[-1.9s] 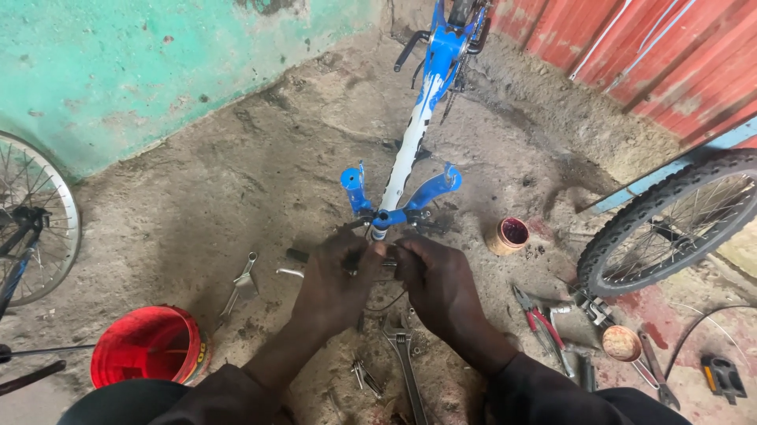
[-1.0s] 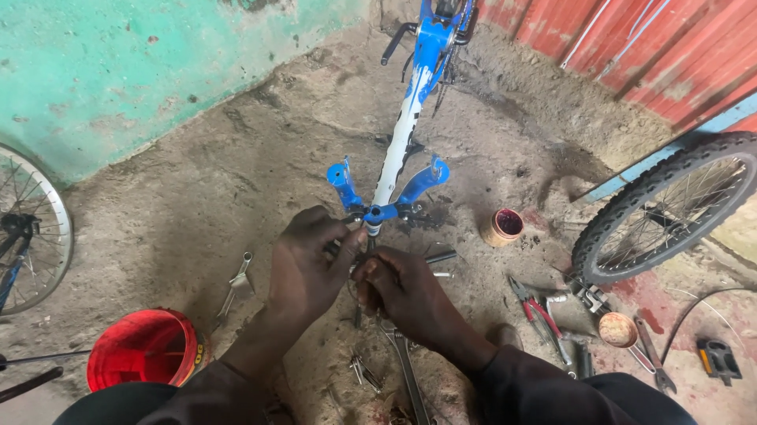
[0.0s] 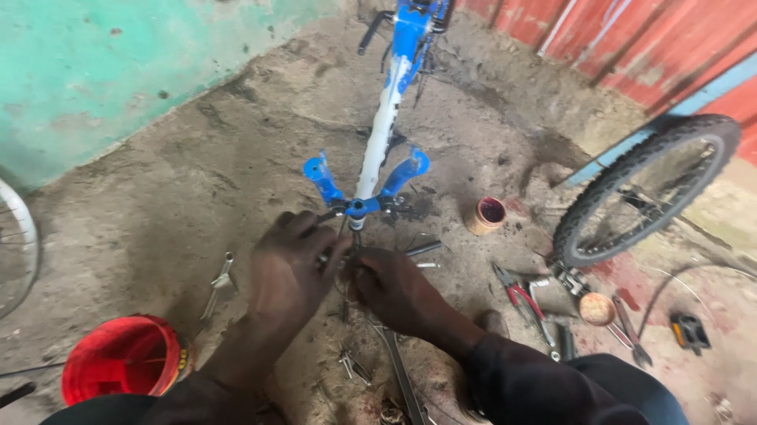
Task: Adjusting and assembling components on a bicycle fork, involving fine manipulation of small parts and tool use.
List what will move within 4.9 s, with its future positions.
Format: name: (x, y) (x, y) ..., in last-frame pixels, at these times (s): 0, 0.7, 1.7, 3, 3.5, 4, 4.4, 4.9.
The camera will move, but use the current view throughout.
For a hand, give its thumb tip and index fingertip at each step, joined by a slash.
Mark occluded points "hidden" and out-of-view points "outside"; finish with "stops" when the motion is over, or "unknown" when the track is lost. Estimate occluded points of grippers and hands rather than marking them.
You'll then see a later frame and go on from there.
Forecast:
small black cable sleeve: hidden (334, 243) (338, 236) (343, 260) (351, 254) (337, 243) (334, 239) (330, 240)
left hand: (349, 235)/(329, 254) (344, 232)/(358, 240) (336, 243)/(348, 233) (340, 253)/(349, 243) (349, 262)/(355, 242) (351, 256)/(352, 239) (345, 251)/(349, 231) (342, 249)/(347, 235)
right hand: (360, 270)/(353, 285) (355, 256)/(359, 274) (375, 252)/(377, 241) (379, 249)/(377, 253) (365, 267)/(365, 260) (366, 268)/(368, 262) (373, 261)/(367, 263) (398, 247)/(387, 242)

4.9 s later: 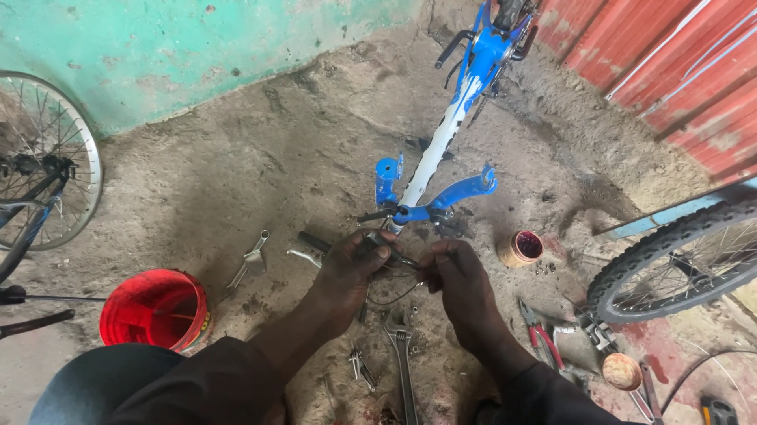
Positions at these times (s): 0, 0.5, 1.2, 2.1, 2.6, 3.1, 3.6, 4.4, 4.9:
small black cable sleeve: (376, 238) (371, 237) (378, 235) (379, 245) (382, 245) (387, 249) (386, 250) (389, 246) (393, 250)
left hand: (387, 250)/(393, 237) (387, 245)/(391, 236) (386, 242)/(393, 235) (389, 250)/(387, 248) (394, 254)/(398, 243) (404, 260)/(409, 252) (401, 259)/(408, 251) (388, 239)/(401, 239) (394, 252)/(405, 251)
right hand: (440, 258)/(429, 252) (441, 261)/(421, 258) (423, 255)/(402, 247) (407, 257)/(399, 254) (408, 258)/(398, 263) (406, 256)/(401, 272) (408, 256)/(405, 257) (421, 249)/(410, 234) (416, 256)/(407, 252)

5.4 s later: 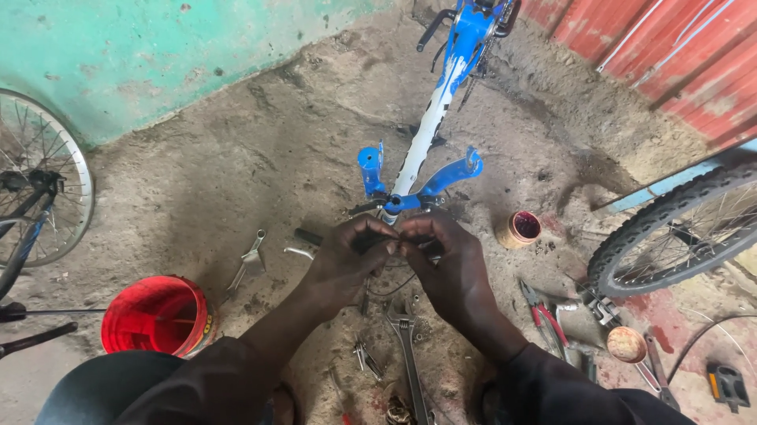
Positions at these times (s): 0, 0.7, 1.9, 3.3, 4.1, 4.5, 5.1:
small black cable sleeve: (374, 238) (369, 238) (380, 220) (391, 231) (389, 239) (396, 225) (392, 230)
left hand: (395, 246)/(400, 236) (385, 243)/(392, 236) (387, 234)/(387, 217) (386, 236)/(413, 210) (399, 247)/(406, 225) (405, 242)/(404, 220) (401, 239)/(399, 227)
right hand: (401, 246)/(400, 233) (404, 250)/(398, 244) (406, 249)/(400, 250) (413, 236)/(397, 242) (413, 238)/(408, 242) (416, 237)/(403, 232) (413, 238)/(401, 230)

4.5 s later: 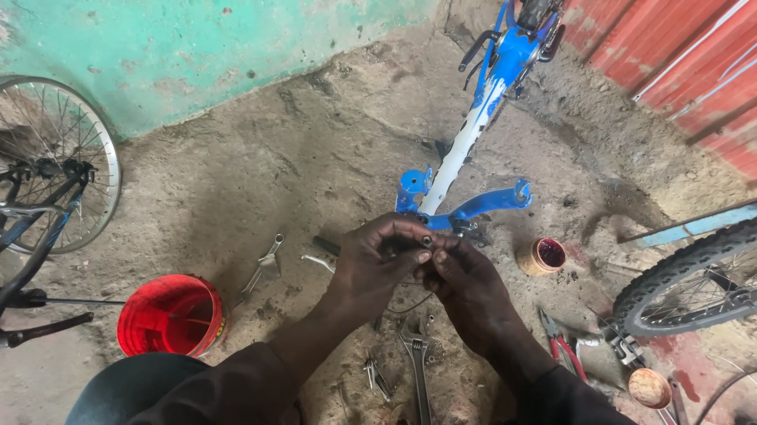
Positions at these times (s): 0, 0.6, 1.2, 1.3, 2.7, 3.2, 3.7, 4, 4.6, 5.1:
small black cable sleeve: (420, 242) (415, 246) (412, 254) (411, 253) (400, 241) (396, 232) (399, 226) stops
short thin metal pin: hidden hidden hidden hidden hidden (409, 251) (421, 236) stops
left hand: (429, 259)/(429, 238) (426, 256)/(425, 245) (427, 261)/(418, 259) (432, 265)/(427, 258) (418, 248)/(418, 235) (388, 216)/(383, 217) (385, 217)/(380, 221) (387, 217)/(384, 223) (389, 220)/(380, 224) (387, 216)/(374, 219)
right hand: (439, 255)/(426, 249) (436, 255)/(424, 247) (421, 265)/(416, 256) (419, 270)/(413, 256) (433, 262)/(431, 261) (422, 262)/(426, 261) (444, 243)/(427, 231) (435, 239)/(424, 228) (432, 242)/(427, 231) (433, 243)/(431, 235)

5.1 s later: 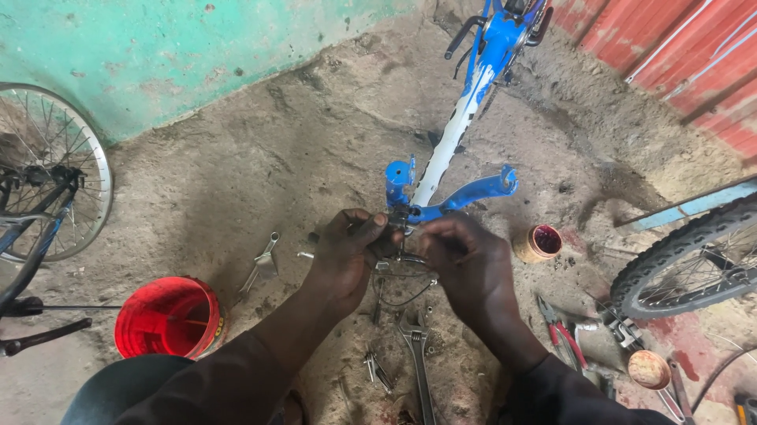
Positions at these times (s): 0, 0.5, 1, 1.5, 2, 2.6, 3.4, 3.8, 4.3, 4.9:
small black cable sleeve: (395, 223) (391, 221) (395, 220) (397, 220) (406, 220) (391, 226) (387, 239) (391, 219) hidden hidden
left hand: (380, 212)/(368, 215) (376, 208)/(371, 214) (376, 210)/(370, 216) (378, 208)/(375, 216) (396, 230)/(387, 222) (400, 227)/(392, 215) (404, 236)/(408, 241) (407, 208)/(417, 217) (450, 255)/(450, 267) (433, 292)/(432, 297)
right hand: (427, 237)/(424, 230) (421, 250)/(427, 222) (422, 243)/(423, 227) (423, 243)/(423, 230) (438, 240)/(436, 232) (423, 252)/(419, 245) (412, 254)/(411, 253) (502, 280)/(493, 253) (521, 290)/(524, 267) (461, 333)/(465, 309)

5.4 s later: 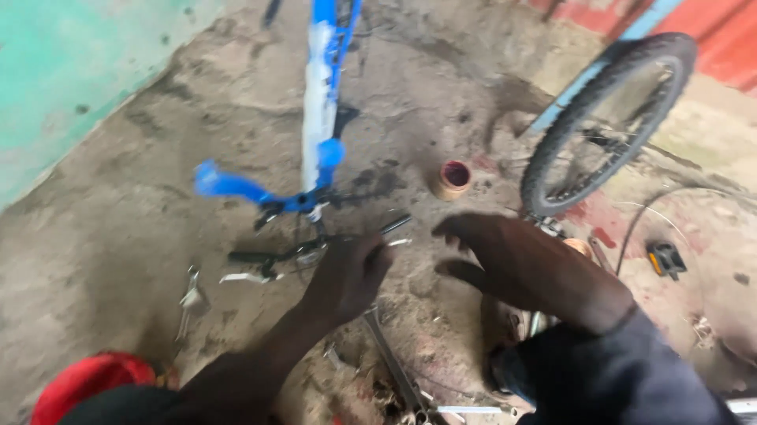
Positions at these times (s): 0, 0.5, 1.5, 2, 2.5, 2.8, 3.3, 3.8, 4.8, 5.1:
thin piece of wire: hidden hidden hidden hidden hidden hidden (477, 210) (323, 242) (316, 252) (325, 245)
left hand: (388, 251)/(382, 264) (431, 224)/(443, 227) (411, 319)/(418, 323) (403, 330)/(410, 331) (388, 327)/(398, 333) (380, 327)/(392, 330) (353, 327)/(367, 327) (303, 267)/(318, 264) (315, 265)/(319, 260) (313, 264)/(316, 250)
right hand: (445, 270)/(444, 238) (457, 203)/(445, 210) (492, 147)/(484, 116) (490, 126)/(487, 128) (483, 163)/(480, 157) (488, 166)/(491, 167) (496, 209)/(488, 210) (344, 250)/(333, 236) (326, 266)/(322, 250) (348, 256)/(338, 247)

